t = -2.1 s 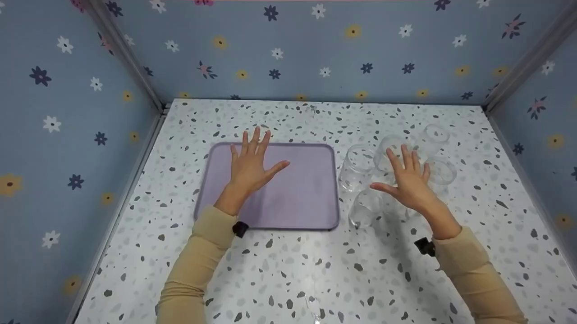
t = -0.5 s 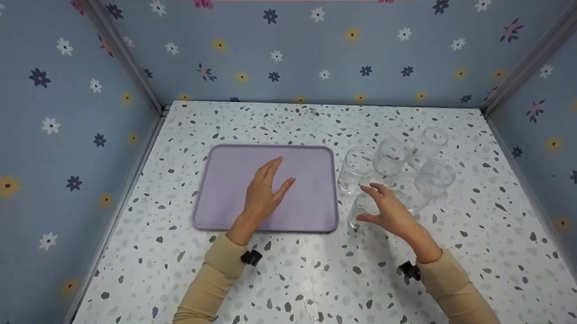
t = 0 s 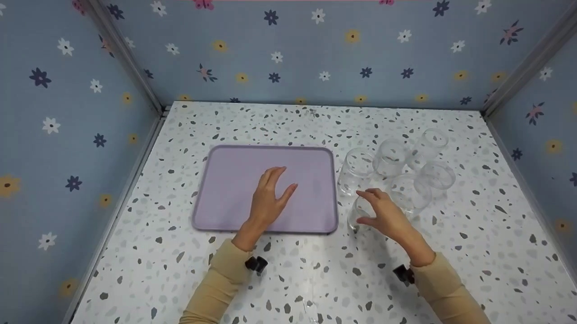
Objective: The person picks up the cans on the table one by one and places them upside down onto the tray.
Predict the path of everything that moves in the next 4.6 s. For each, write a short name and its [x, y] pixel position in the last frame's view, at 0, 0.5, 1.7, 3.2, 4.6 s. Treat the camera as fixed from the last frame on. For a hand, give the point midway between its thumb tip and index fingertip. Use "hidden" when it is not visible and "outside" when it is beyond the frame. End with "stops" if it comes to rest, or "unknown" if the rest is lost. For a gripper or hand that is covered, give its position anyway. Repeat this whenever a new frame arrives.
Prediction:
slim clear plastic can: [362, 212] [355, 208] [329, 195] [320, 191] [287, 180]
left hand: [285, 172] [291, 177] [306, 184] [301, 180] [278, 169]
right hand: [350, 202] [346, 198] [339, 186] [332, 180] [344, 156]

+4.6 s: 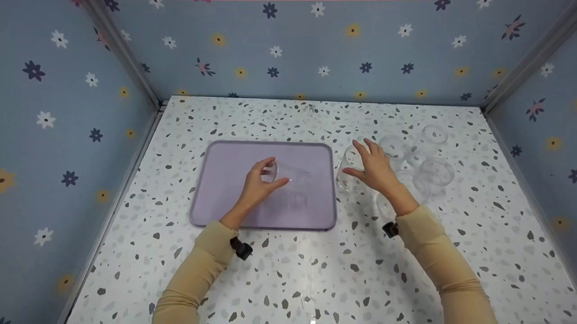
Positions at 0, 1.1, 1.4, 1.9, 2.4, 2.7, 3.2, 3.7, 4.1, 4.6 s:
slim clear plastic can: [285, 176] [258, 164] [252, 161] [237, 155] [227, 151] [223, 149] [220, 149] stops
left hand: [276, 165] [250, 147] [245, 145] [232, 139] [220, 134] [217, 133] [215, 134] [216, 135] [219, 133] [226, 123]

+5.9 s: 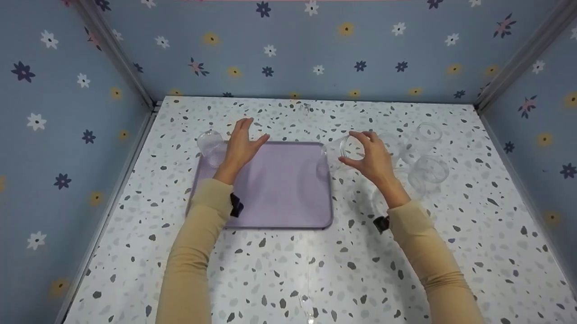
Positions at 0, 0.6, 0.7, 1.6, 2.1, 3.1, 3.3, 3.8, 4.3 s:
tall clear plastic can: [341, 153] [329, 148] [326, 149] [308, 155] [308, 157] [304, 156] [299, 156] [283, 155] [276, 153]
left hand: [255, 123] [270, 131] [272, 132] [282, 139] [283, 143] [281, 143] [278, 143] [271, 139] [266, 134]
right hand: [338, 142] [332, 139] [330, 139] [324, 142] [327, 143] [328, 142] [330, 144] [331, 151] [343, 158]

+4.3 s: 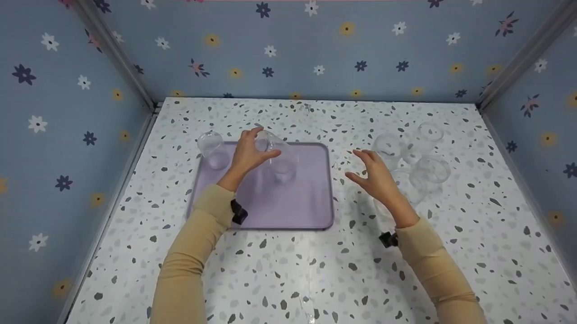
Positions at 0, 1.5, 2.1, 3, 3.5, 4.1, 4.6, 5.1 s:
tall clear plastic can: [276, 154] [263, 151] stops
wide clear plastic can: [398, 194] [398, 194] [398, 194] [398, 194] [391, 191] [375, 181] [365, 170] [353, 164]
left hand: [266, 135] [263, 133] [265, 134] [265, 134] [266, 130] [263, 122] [265, 117] [279, 116]
right hand: [343, 159] [379, 167] [384, 169] [384, 174] [382, 172] [372, 165] [368, 157] [360, 149]

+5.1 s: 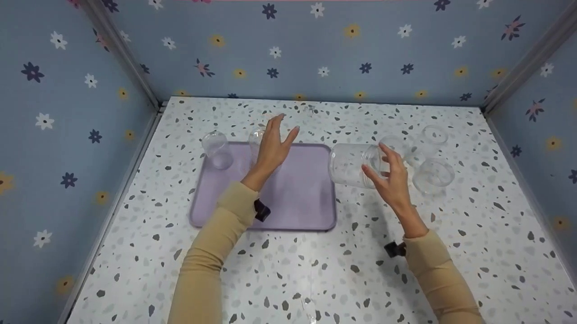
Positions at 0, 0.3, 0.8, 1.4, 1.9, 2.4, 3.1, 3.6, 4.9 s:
wide clear plastic can: [358, 166] [353, 163] [347, 161] [341, 165] [335, 167] [334, 166] [324, 162] [319, 161] [311, 158]
left hand: [284, 117] [292, 120] [301, 131] [314, 146] [319, 153] [320, 152] [314, 146] stops
right hand: [365, 151] [362, 148] [362, 145] [355, 151] [350, 150] [349, 148] [348, 147] [354, 143] [371, 139]

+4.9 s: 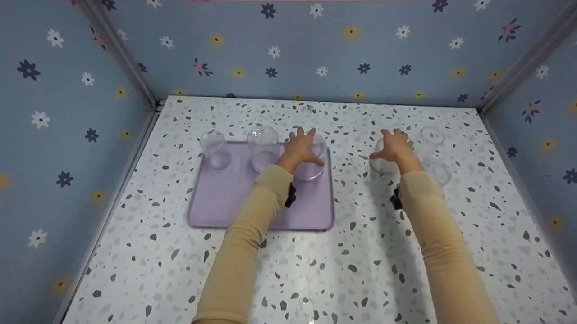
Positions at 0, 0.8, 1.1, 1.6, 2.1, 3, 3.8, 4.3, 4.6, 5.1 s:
short clear plastic can: [387, 155] [387, 155] [387, 155] [387, 155] [386, 155] [387, 157] [375, 157] [366, 157] [361, 158] [350, 163]
left hand: [313, 142] [316, 140] [317, 141] [318, 141] [320, 136] [314, 130] [314, 139] [317, 143] stops
right hand: [370, 139] [376, 141] [375, 141] [374, 142] [374, 142] [376, 144] [368, 148] [362, 154] [359, 155] [354, 164]

